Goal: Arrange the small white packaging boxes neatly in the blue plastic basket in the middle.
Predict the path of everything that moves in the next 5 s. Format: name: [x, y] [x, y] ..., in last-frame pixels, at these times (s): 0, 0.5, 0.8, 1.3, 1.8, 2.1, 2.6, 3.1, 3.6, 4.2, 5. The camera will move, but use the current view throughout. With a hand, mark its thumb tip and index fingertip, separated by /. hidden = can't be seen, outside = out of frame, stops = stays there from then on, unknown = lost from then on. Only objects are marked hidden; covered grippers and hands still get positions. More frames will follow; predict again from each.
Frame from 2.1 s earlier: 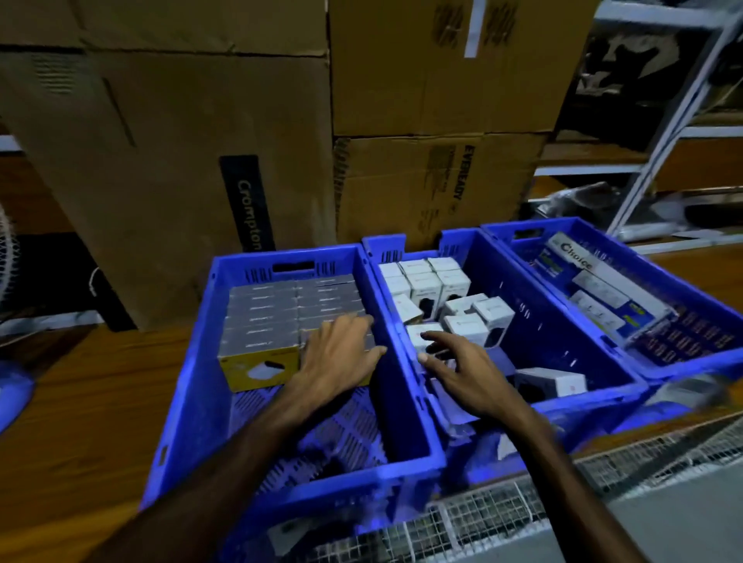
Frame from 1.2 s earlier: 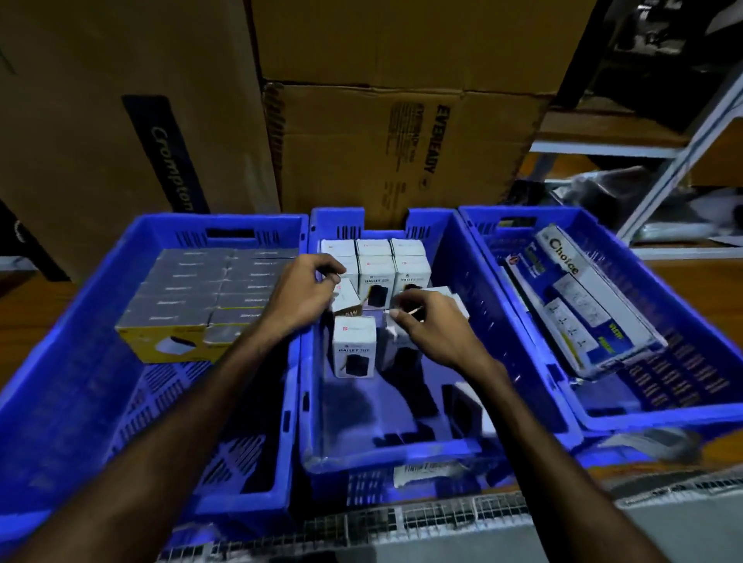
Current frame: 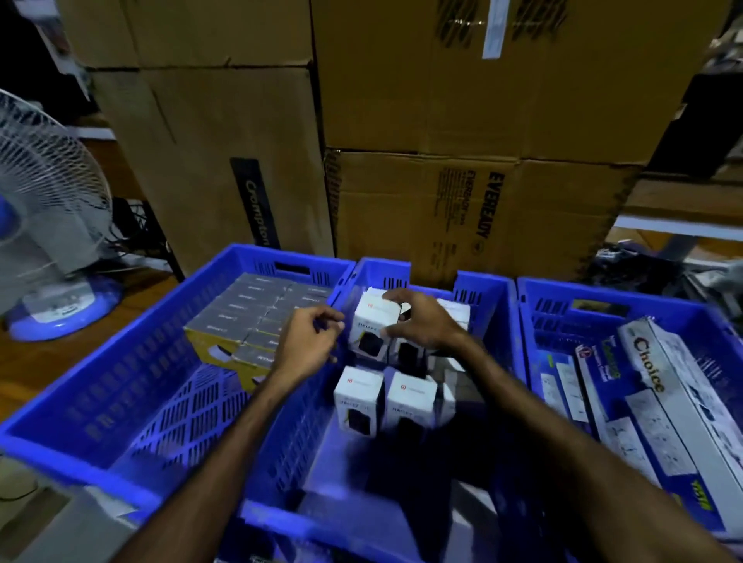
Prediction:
small white charger box: [373, 325] [362, 334] [361, 340] stops
small white charger box: [359, 400] [359, 400] [359, 400] [359, 400] [359, 400] [359, 400] [359, 400] [366, 385] [367, 391] [379, 334] [376, 346]
small white charger box: [461, 368] [461, 368] [461, 368] [461, 368] [449, 369] [441, 370] [437, 369] [427, 399] [410, 400] stops
left hand: [338, 321]/[344, 322] [336, 319]/[341, 325] [341, 323]/[346, 326] [342, 324]/[345, 327] [343, 326]/[346, 330] [350, 334]/[353, 337] [365, 354]/[368, 346] [367, 379]/[377, 359] [357, 397]/[378, 371] [387, 349]/[389, 282] [356, 384]/[367, 374]
right hand: [383, 336]/[386, 302] [371, 345]/[373, 325] [375, 347]/[379, 349] [386, 375]/[375, 372] [397, 380]/[393, 356] [451, 365]/[454, 357] [451, 368]/[464, 368] [459, 401]/[458, 400] [441, 411]/[424, 395] [391, 351]/[405, 306] [410, 361]/[420, 331]

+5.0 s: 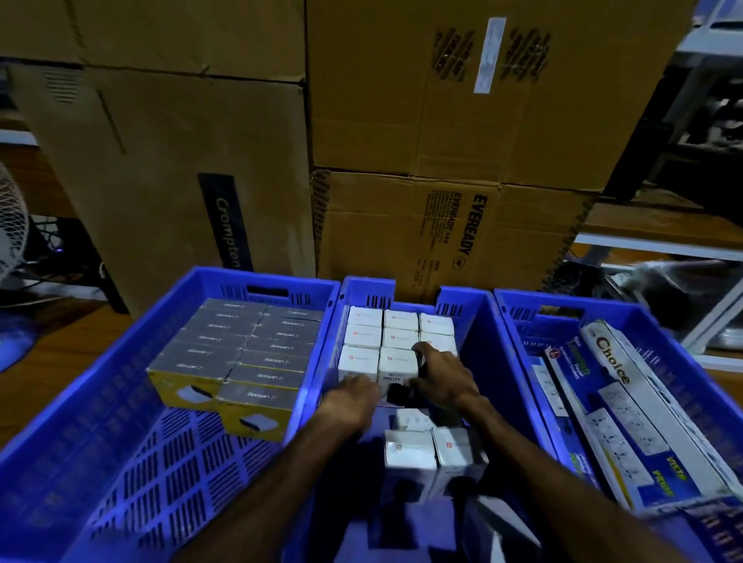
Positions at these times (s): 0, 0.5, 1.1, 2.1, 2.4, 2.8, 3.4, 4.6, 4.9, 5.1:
small white charger box: [418, 420] [418, 420] [418, 420] [418, 420] [418, 420] [428, 426] [428, 385] [436, 380] stops
left hand: [361, 411]/[368, 399] [379, 418]/[376, 399] [379, 424]/[375, 399] [376, 403]/[377, 403] [391, 413]/[397, 411] [379, 409]/[389, 405] [405, 406]/[409, 370] [398, 389]/[397, 370] [399, 395]/[398, 377] [404, 398]/[401, 379]
right hand: [411, 380]/[416, 349] [418, 380]/[425, 396] [441, 377]/[438, 360] [452, 368]/[453, 369] [453, 406]/[433, 396] [471, 458]/[440, 417] [435, 380]/[432, 342] [452, 375]/[454, 358] [455, 377]/[460, 364] [452, 381]/[462, 365]

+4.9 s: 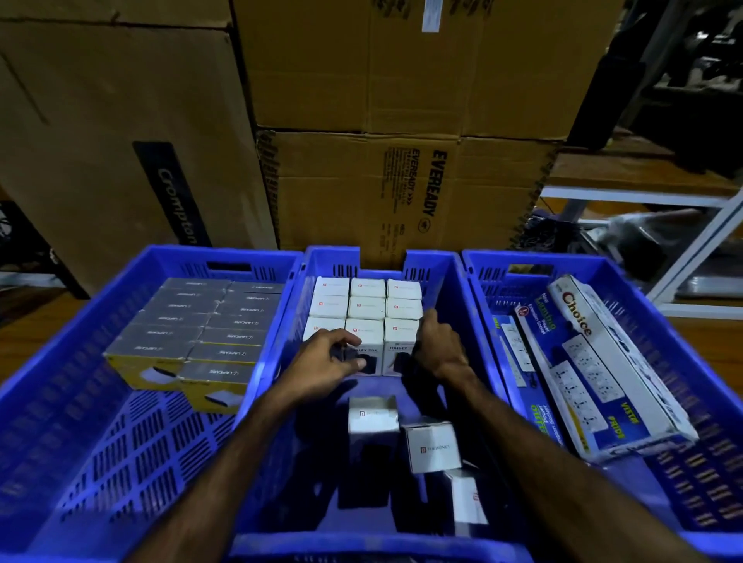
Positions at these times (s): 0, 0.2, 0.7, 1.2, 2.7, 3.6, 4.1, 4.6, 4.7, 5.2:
small white charger box: [373, 427] [373, 427] [373, 428] [344, 389] [327, 369] [352, 374] stops
small white charger box: [402, 345] [403, 345] [419, 343] stops
small white charger box: [432, 450] [432, 450] [432, 450] [432, 450] [432, 450] [432, 450] [427, 411] [424, 379] [416, 374] [371, 361]
left hand: [363, 362]/[361, 344] [367, 365]/[364, 346] [362, 456]/[367, 393] [322, 394]/[331, 355] [350, 420]/[349, 418] [401, 467]/[418, 394] [409, 428]/[408, 399] [397, 383]/[400, 352] [399, 374]/[399, 341] [367, 368]/[364, 336]
right hand: [421, 340]/[427, 328] [418, 344]/[428, 328] [429, 410]/[420, 380] [423, 392]/[416, 365] [454, 380]/[453, 362] [465, 372]/[456, 356] [462, 367]/[457, 351] [433, 387]/[427, 339] [424, 388]/[423, 338] [445, 365]/[445, 332]

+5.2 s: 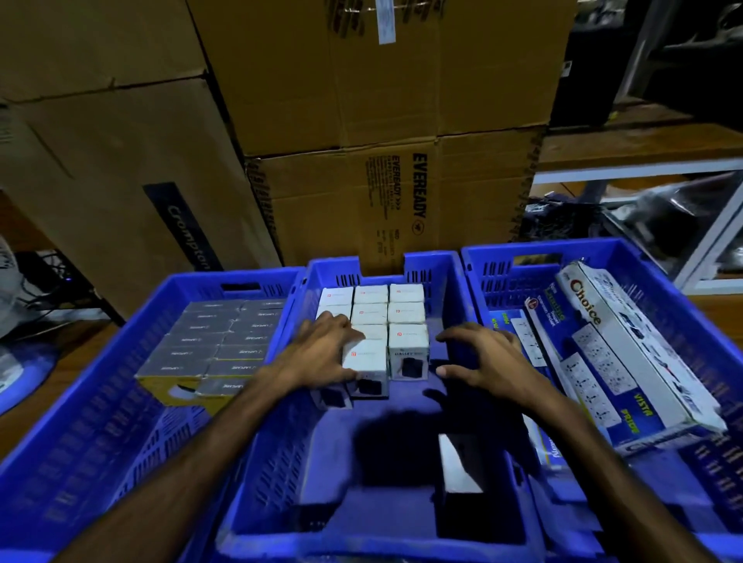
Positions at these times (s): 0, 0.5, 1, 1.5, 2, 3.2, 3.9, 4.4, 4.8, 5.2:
small white charger box: [462, 467] [462, 467] [462, 467] [462, 467] [462, 467] [395, 369] [420, 360] [415, 365] [413, 370] [418, 375]
left hand: [363, 374]/[361, 342] [359, 380]/[362, 349] [390, 421]/[385, 416] [419, 383]/[427, 360] [406, 423]/[444, 394] [382, 377]/[409, 328] [412, 348]/[396, 307] [415, 367]/[408, 326] [408, 374]/[407, 334] [403, 388]/[409, 351]
right hand: [436, 366]/[437, 333] [455, 378]/[451, 351] [459, 384]/[453, 354] [460, 381]/[455, 354] [472, 371]/[460, 352] [419, 395]/[414, 322] [425, 386]/[439, 337] [450, 367]/[464, 307] [478, 374]/[489, 320] [491, 379]/[500, 331]

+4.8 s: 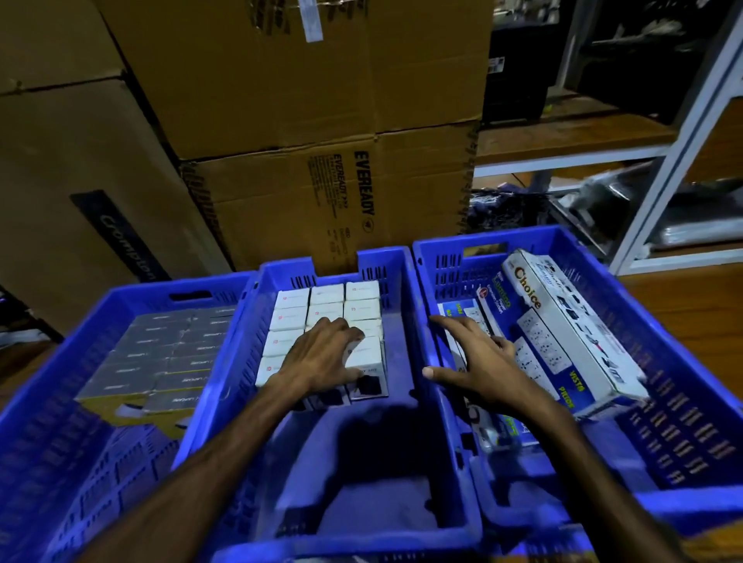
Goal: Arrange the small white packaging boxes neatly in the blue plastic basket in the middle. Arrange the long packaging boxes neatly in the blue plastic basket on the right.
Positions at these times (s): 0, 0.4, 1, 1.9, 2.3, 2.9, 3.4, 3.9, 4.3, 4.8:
long blue and white Choice box: [555, 333] [555, 333] [555, 333] [555, 333] [555, 333] [550, 342] [539, 320] [526, 317] [524, 293] [520, 265]
left hand: [362, 372]/[361, 332] [359, 386]/[364, 349] [394, 394]/[396, 371] [407, 404]/[401, 401] [506, 363]/[505, 364] [539, 367]/[515, 333] [593, 318]/[534, 314] [541, 314]/[515, 299] [495, 303]/[522, 301] [519, 294]/[507, 283]
right hand: [424, 366]/[433, 312] [436, 370]/[445, 323] [434, 371]/[438, 327] [465, 375]/[466, 329] [553, 373]/[555, 348] [569, 392]/[628, 337] [572, 410]/[596, 325] [597, 363]/[585, 317] [609, 295]/[567, 300] [585, 302]/[567, 271]

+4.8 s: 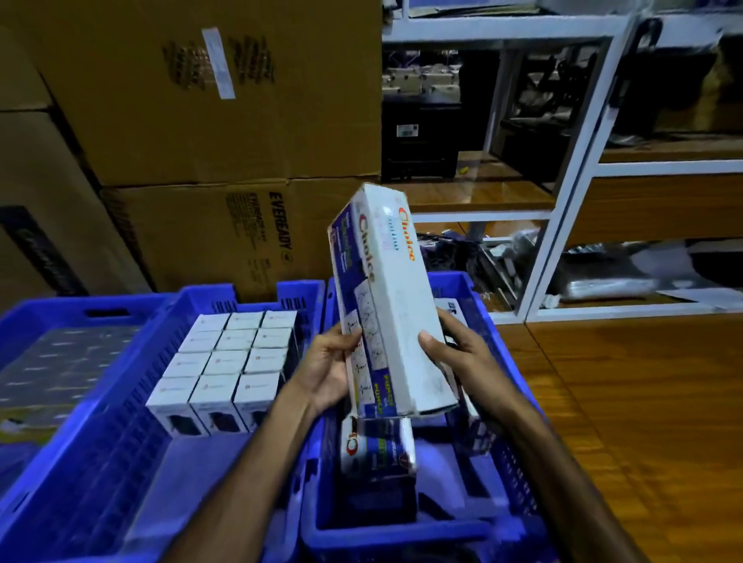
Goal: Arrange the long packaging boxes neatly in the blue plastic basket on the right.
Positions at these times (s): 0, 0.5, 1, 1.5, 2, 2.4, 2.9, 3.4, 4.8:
long blue and white Choice box: [388, 304] [395, 274] [383, 299] [413, 328] [429, 352] [429, 359] [430, 358] [432, 365] [432, 365]
long blue and white Choice box: [376, 435] [376, 435] [376, 435] [376, 435] [376, 435] [376, 435] [373, 394] [358, 388] [331, 373]
left hand: [371, 329]/[381, 319] [368, 305]/[363, 244] [349, 303]/[367, 245] [391, 357]/[390, 329] [393, 392]/[428, 365] [386, 386]/[417, 373] [374, 357]/[390, 347] [366, 335]/[380, 325] [382, 374]/[375, 332]
right hand: [419, 339]/[413, 312] [452, 302]/[512, 254] [417, 361]/[445, 318] [416, 371]/[443, 336] [398, 404]/[432, 350] [402, 431]/[423, 355] [408, 424]/[413, 376] [381, 434]/[379, 420] [363, 459]/[364, 452]

